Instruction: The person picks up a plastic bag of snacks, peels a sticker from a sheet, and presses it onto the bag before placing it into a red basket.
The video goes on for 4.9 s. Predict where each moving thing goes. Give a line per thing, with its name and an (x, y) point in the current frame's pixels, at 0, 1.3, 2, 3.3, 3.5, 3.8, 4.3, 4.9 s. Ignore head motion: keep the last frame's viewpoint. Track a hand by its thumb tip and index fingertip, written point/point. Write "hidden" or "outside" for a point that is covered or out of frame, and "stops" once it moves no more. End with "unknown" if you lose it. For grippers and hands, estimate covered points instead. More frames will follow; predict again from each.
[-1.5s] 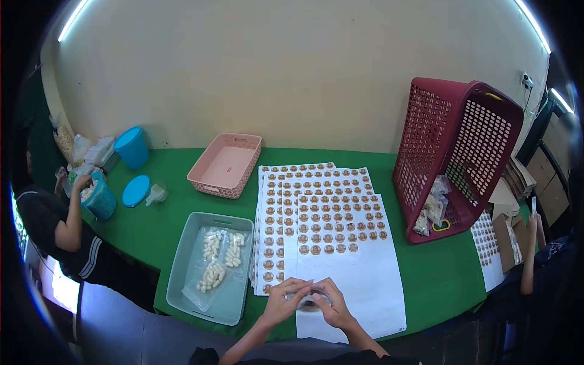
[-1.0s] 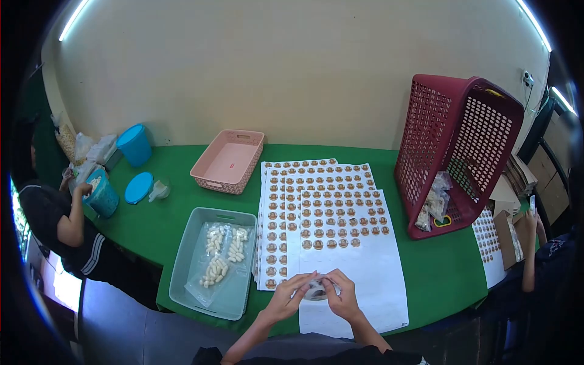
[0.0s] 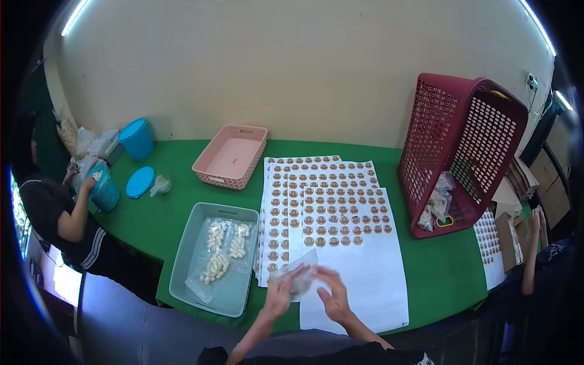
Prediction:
clear bag of white snacks: (297, 277) (320, 272) (312, 282) (434, 228) stops
clear bag of white snacks: (213, 270) (213, 270) (213, 270) (213, 270) (213, 270) (213, 270) (212, 268) (274, 255)
round brown logo sticker: (358, 240) (358, 240) (358, 240) (358, 240) (358, 240) (356, 239) (360, 241) (337, 256)
left hand: (289, 277)/(299, 265) (309, 284)/(298, 260) (312, 283)/(311, 281) (232, 265)/(225, 258) (236, 267)/(229, 260) (227, 262)/(219, 256) (219, 262)/(204, 263) (281, 273)/(263, 254)
right hand: (319, 291)/(313, 271) (321, 279)/(320, 274) (317, 283)/(317, 278) (348, 261)/(355, 247) (348, 260)/(357, 246) (346, 261)/(358, 243) (351, 261)/(363, 243) (344, 260)/(358, 247)

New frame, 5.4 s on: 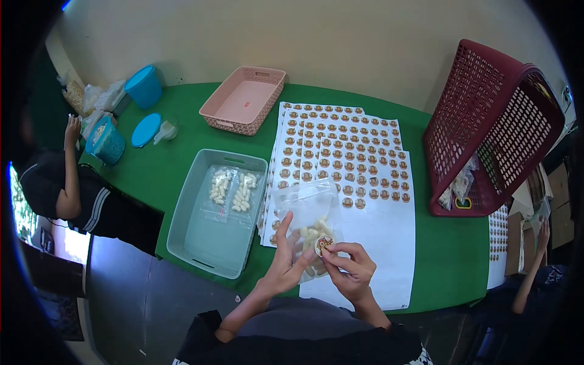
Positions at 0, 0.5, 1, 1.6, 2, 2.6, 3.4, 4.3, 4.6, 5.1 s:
clear bag of white snacks: (310, 234) (315, 236) (315, 235) (331, 246) (311, 261) (300, 269) (311, 260) (320, 263) (318, 253) (309, 300)
round brown logo sticker: (324, 244) (324, 244) (324, 244) (331, 259) hidden hidden hidden (322, 265) (318, 255) hidden
left hand: (311, 253)/(290, 216) (313, 257)/(296, 221) (314, 263)/(297, 225) (325, 276)/(318, 234) (309, 254)/(287, 216) (302, 252)/(304, 250) (316, 263)/(317, 243) (307, 239)/(309, 239) (308, 247)/(295, 217) (306, 271)/(310, 268)
right hand: (324, 258)/(325, 251) (320, 258)/(321, 252) (317, 256)/(318, 249) (324, 261)/(328, 233) (309, 264)/(307, 262) (298, 275)/(296, 268) (323, 244)/(318, 235) (336, 238)/(327, 236) (342, 240)/(336, 232) (329, 275)/(336, 267)

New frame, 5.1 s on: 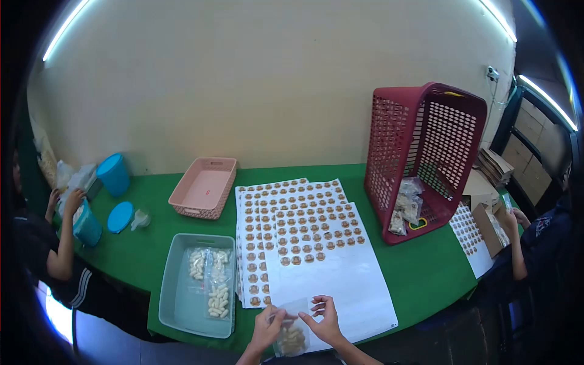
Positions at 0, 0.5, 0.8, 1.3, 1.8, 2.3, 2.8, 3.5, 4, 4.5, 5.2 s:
clear bag of white snacks: (292, 332) (313, 342) (328, 349) (339, 306) (384, 299) (397, 276) (387, 262) (420, 192) stops
round brown logo sticker: hidden hidden hidden hidden (411, 293) (419, 257) (413, 241) (426, 188) stops
round brown logo sticker: (320, 256) (320, 256) (320, 256) (320, 256) (320, 256) (320, 256) (320, 256) (320, 256) (320, 256) (320, 256) (332, 278)
left hand: (283, 311)/(287, 310) (320, 322)/(321, 321) (338, 323)/(341, 324) (373, 316)/(366, 299) (416, 270)/(415, 272) (420, 251)/(416, 252) (399, 243)/(391, 243) (365, 298)/(347, 295) (363, 304)/(342, 302) (344, 315)/(336, 307) (218, 301)/(196, 292)
right hand: (303, 311)/(308, 304) (331, 325)/(327, 321) (355, 325)/(347, 323) (376, 315)/(366, 303) (427, 265)/(422, 274) (422, 253)/(417, 253) (420, 252)/(409, 245) (423, 243)/(429, 232) (362, 295)/(357, 283) (322, 277)/(322, 262) (335, 281)/(338, 274)

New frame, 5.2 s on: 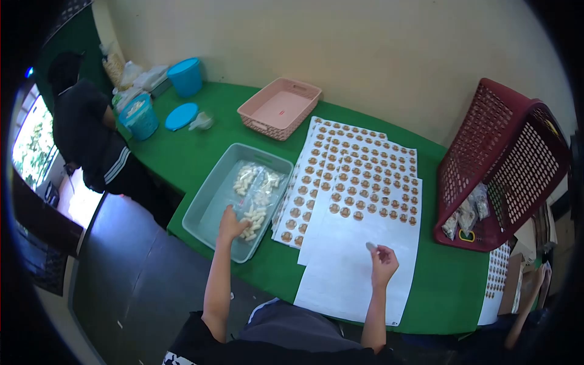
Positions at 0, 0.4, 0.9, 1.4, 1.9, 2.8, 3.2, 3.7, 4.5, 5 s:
clear bag of white snacks: (254, 220) (227, 192) (414, 256) (440, 271) (434, 261) (436, 264) (432, 261) (424, 268) (419, 284) (426, 282)
round brown logo sticker: (370, 247) (384, 267) (445, 273) (449, 283) (438, 267) (438, 267) (432, 266) (426, 274) (422, 289) (429, 289)
left hand: (249, 223)/(231, 207) (236, 205)/(231, 195) (422, 264)/(415, 251) (448, 284)/(446, 269) (444, 267)/(441, 258) (446, 271)/(440, 263) (441, 268)/(435, 261) (435, 258)/(430, 249) (432, 265)/(430, 264) (439, 270)/(437, 268)
right hand: (373, 251)/(379, 246) (386, 273)/(388, 270) (448, 286)/(455, 281) (451, 296)/(459, 293) (453, 275)/(463, 264) (450, 264)/(445, 257) (447, 265)/(442, 254) (438, 271)/(432, 265) (435, 270)/(431, 269) (450, 274)/(450, 271)

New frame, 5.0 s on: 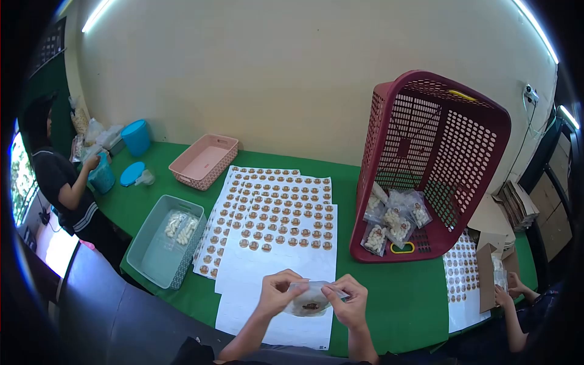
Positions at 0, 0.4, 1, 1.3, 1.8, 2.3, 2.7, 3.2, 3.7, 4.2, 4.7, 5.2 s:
clear bag of white snacks: (310, 299) (318, 287) (316, 300) (317, 303) (317, 304) (327, 289) (322, 287) (321, 290) (325, 291) (318, 281) (414, 226) (414, 226)
round brown logo sticker: (310, 306) (317, 293) hidden hidden hidden hidden (324, 291) (319, 290) (324, 292) (319, 284) (415, 223) (415, 223)
left hand: (307, 285)/(306, 284) (300, 284)/(290, 262) (313, 286)/(319, 280) (316, 287)/(317, 285) (312, 290)/(319, 286) (309, 282)/(303, 264) (318, 289)/(316, 276) (318, 286)/(317, 279) (324, 293)/(321, 281) (313, 282)/(306, 267) (192, 260)/(187, 255) (277, 307)/(272, 294)
right hand: (326, 289)/(326, 286) (341, 281)/(339, 279) (333, 281)/(343, 267) (325, 288)/(325, 287) (328, 289)/(331, 292) (341, 277)/(340, 280) (337, 284)/(335, 277) (323, 286)/(324, 285) (331, 289)/(331, 286) (323, 305)/(328, 289) (413, 242)/(424, 243) (268, 273)/(269, 256)

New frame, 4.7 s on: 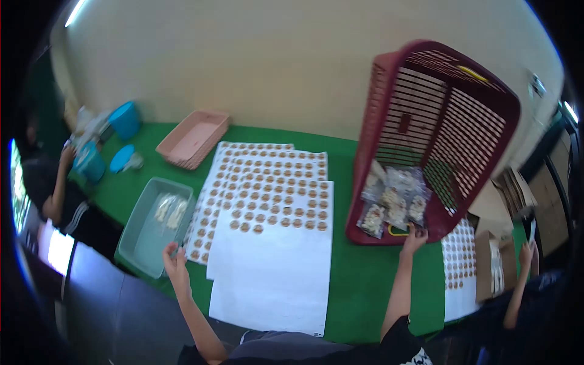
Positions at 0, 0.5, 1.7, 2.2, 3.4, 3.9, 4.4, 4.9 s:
clear bag of white snacks: hidden (120, 221) (236, 259) (306, 286) (309, 291) (309, 290) (305, 285) (307, 291)
round brown logo sticker: (258, 229) (258, 229) (339, 271) (308, 288) (307, 294) (311, 296) (305, 290) (307, 295)
left hand: (179, 250)/(174, 244) (269, 295)/(263, 280) (228, 261)/(241, 254) (293, 283)/(303, 278) (304, 292)/(304, 279) (312, 301)/(311, 287) (308, 297)/(308, 285) (312, 305)/(306, 282)
right hand: (412, 224)/(424, 227) (260, 258)/(260, 240) (339, 275)/(342, 270) (313, 298)/(313, 290) (306, 293)/(309, 281) (330, 287)/(320, 283) (321, 291)/(316, 282) (311, 295)/(311, 289)

